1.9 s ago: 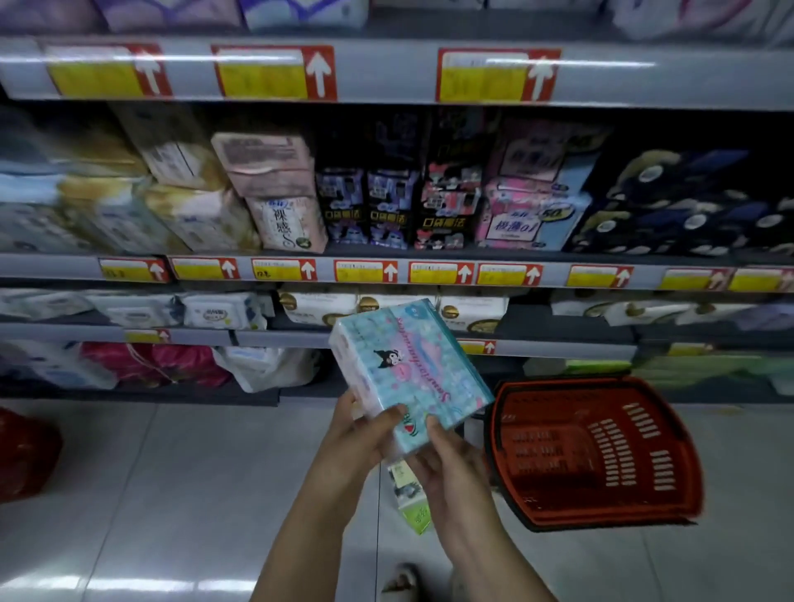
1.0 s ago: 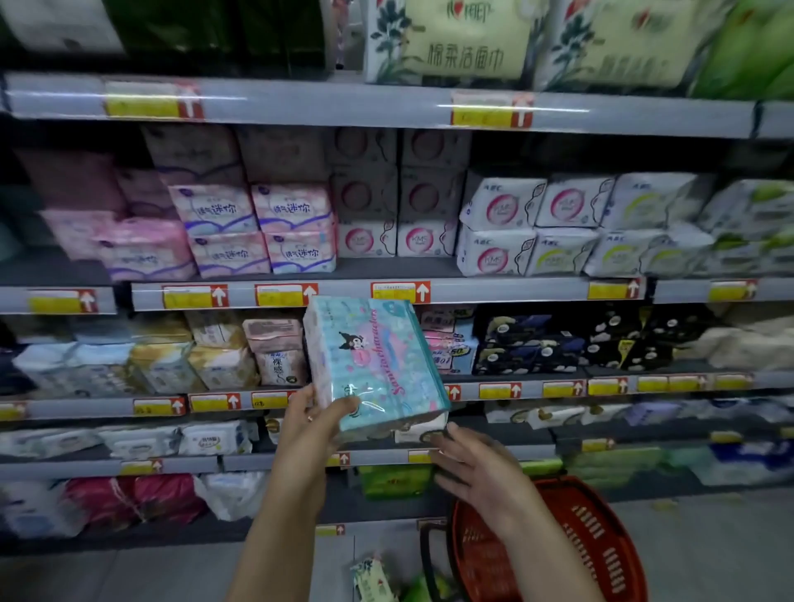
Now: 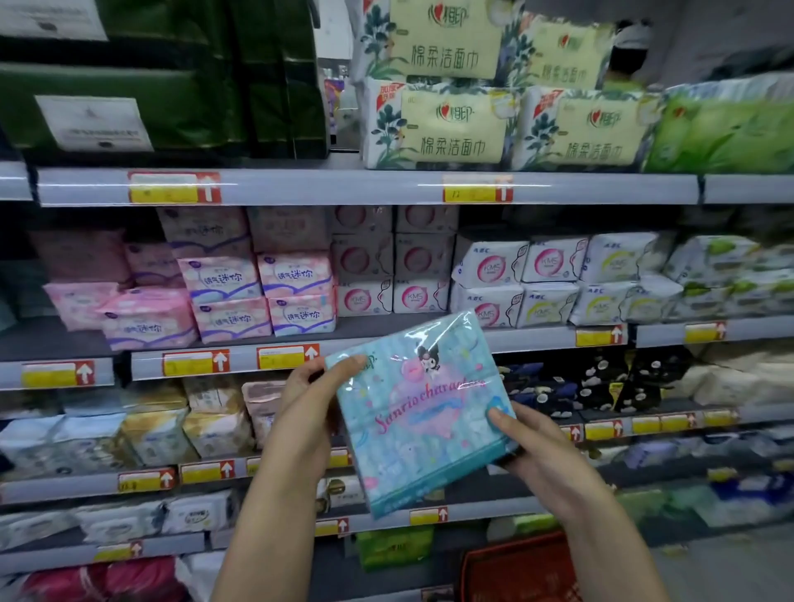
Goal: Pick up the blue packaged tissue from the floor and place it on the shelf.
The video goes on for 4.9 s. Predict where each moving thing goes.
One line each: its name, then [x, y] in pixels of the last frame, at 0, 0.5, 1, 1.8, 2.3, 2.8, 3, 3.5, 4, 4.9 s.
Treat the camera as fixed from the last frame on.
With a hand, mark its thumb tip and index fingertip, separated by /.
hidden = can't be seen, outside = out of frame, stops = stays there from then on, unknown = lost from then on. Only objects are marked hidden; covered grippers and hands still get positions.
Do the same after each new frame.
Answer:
blue Sanrio tissue pack: [422, 411] [561, 372] outside outside outside outside outside outside outside outside
left hand: [369, 361]/[354, 361] [501, 363]/[462, 338] [731, 358]/[713, 358] outside outside outside outside outside outside outside
right hand: [486, 419]/[468, 407] [619, 407]/[604, 399] outside outside outside outside outside outside outside outside

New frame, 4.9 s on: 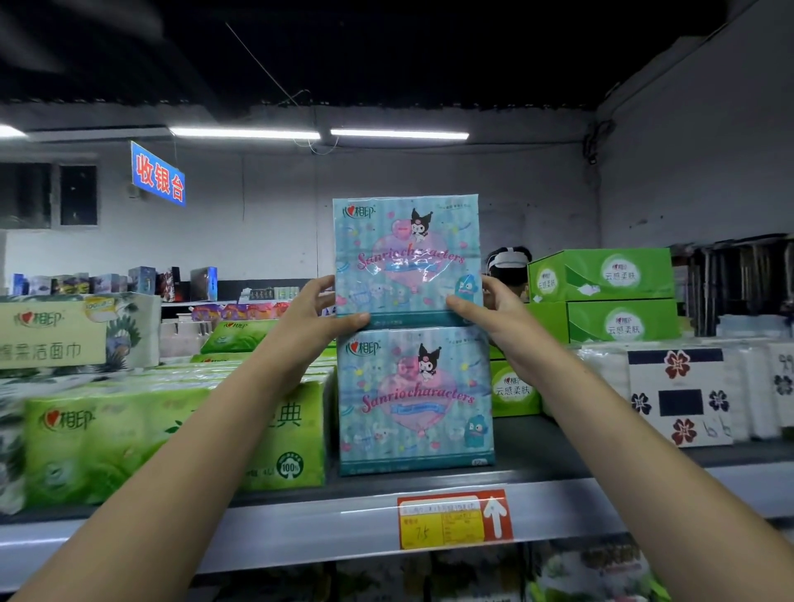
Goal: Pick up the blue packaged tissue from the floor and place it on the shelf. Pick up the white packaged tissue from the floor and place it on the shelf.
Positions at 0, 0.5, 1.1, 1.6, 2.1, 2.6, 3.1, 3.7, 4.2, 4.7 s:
left hand: [374, 317]/[350, 279] [343, 302]/[298, 268] [135, 416]/[196, 387] outside unknown
right hand: [440, 295]/[456, 276] [495, 291]/[502, 285] [575, 427]/[569, 402] outside unknown

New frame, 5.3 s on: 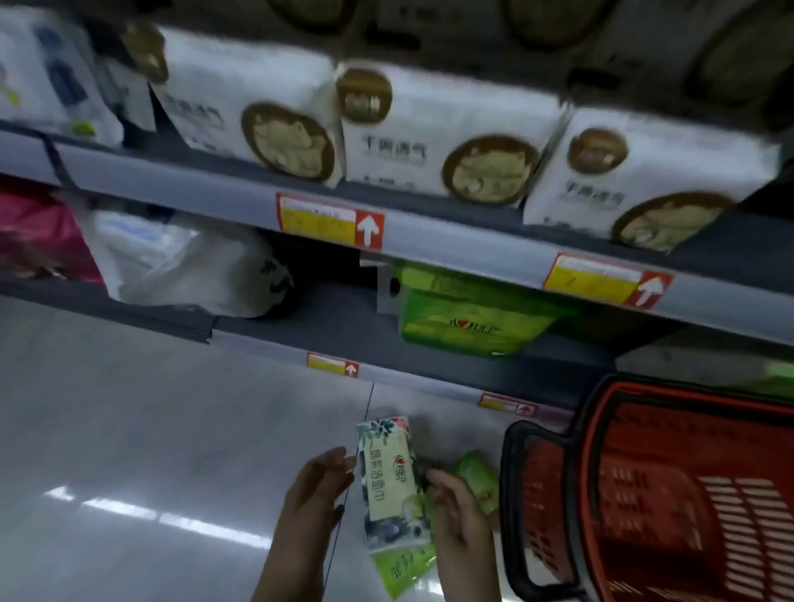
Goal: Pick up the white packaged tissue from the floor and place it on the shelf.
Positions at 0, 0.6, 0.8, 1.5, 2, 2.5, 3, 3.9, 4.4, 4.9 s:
white leaf-patterned tissue pack: [392, 483] [389, 484] [391, 482] [379, 491] [350, 480] hidden hidden hidden hidden hidden
left hand: [364, 465]/[358, 453] [374, 486]/[366, 481] [378, 482]/[378, 481] [351, 492]/[355, 492] [305, 486]/[303, 473] unknown
right hand: [427, 505]/[418, 482] [405, 499]/[414, 484] [400, 494]/[410, 480] [400, 497]/[404, 476] [394, 505]/[405, 465] unknown

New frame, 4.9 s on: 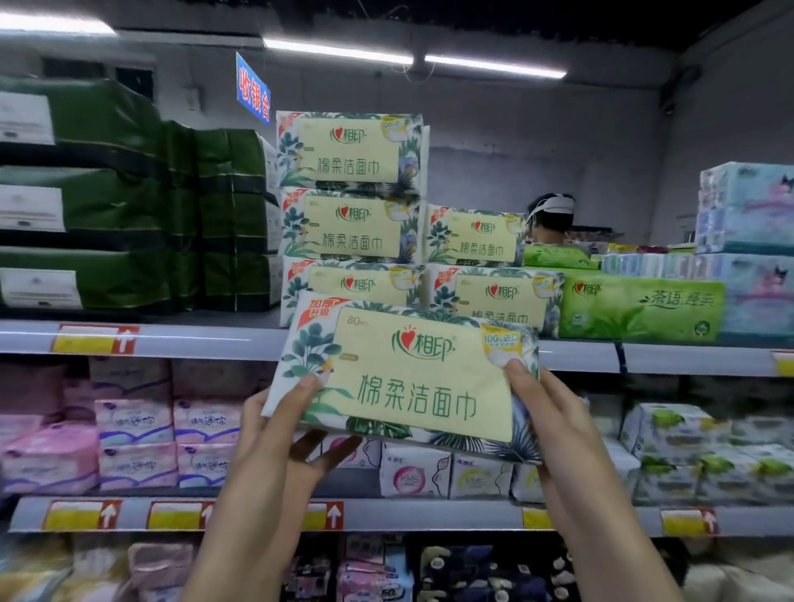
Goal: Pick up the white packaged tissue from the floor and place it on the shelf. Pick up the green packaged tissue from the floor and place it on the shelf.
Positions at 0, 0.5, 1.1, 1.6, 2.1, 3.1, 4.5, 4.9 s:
white leaf-patterned tissue pack: [407, 376] [528, 342] [527, 246] [505, 222] [492, 234] [493, 246] [493, 246] hidden
left hand: [315, 384]/[313, 363] [462, 354]/[453, 345] [455, 264]/[457, 266] [445, 233]/[452, 232] [441, 241]/[429, 239] [423, 249]/[426, 249] [188, 519]/[199, 521] outside
right hand: [513, 358]/[514, 361] [636, 316]/[611, 307] [601, 231]/[583, 225] [566, 203]/[553, 199] [540, 222]/[532, 218] [601, 261]/[589, 257] [386, 517]/[371, 521] outside

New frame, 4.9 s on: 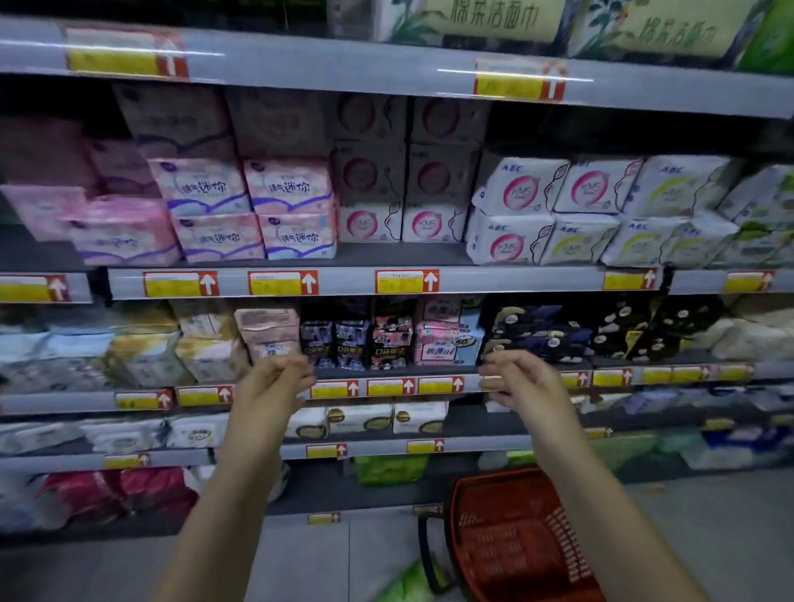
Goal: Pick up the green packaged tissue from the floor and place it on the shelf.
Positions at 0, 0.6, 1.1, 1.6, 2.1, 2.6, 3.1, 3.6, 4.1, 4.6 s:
long green tissue pack: [416, 583] [416, 583] [416, 583] [416, 583] outside outside outside outside [350, 537] [369, 464]
left hand: [300, 358]/[311, 361] [323, 471]/[328, 470] [345, 530]/[349, 526] [344, 594]/[345, 593] outside [364, 599]/outside [339, 601]/outside [304, 589]/outside [295, 503]/[296, 530] [288, 442]/[295, 455]
right hand: [497, 357]/[482, 361] [446, 476]/[436, 476] [415, 545]/[408, 544] outside/[405, 595] [422, 586]/[430, 569] [422, 574]/[434, 570] [405, 583]/[413, 583] [401, 601]/outside [405, 519]/[409, 524] [446, 423]/[443, 426]

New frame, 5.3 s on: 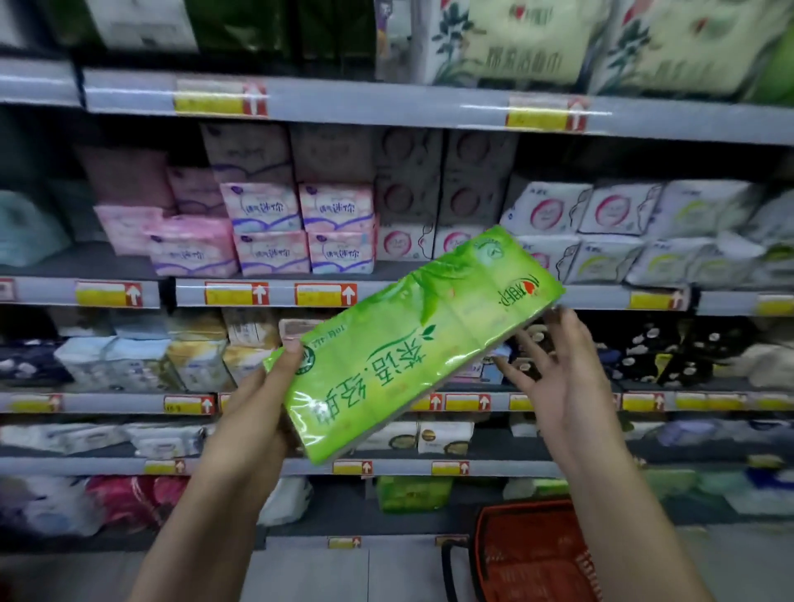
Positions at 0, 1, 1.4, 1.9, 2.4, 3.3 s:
long green tissue pack: [413, 343] [492, 145] [498, 170] [731, 178] outside outside
left hand: [298, 349]/[319, 344] [400, 220]/[395, 214] [349, 102]/[370, 121] [597, 180]/[543, 152] outside outside
right hand: [564, 312]/[552, 293] [508, 287]/[505, 250] [654, 250]/[645, 209] outside outside outside

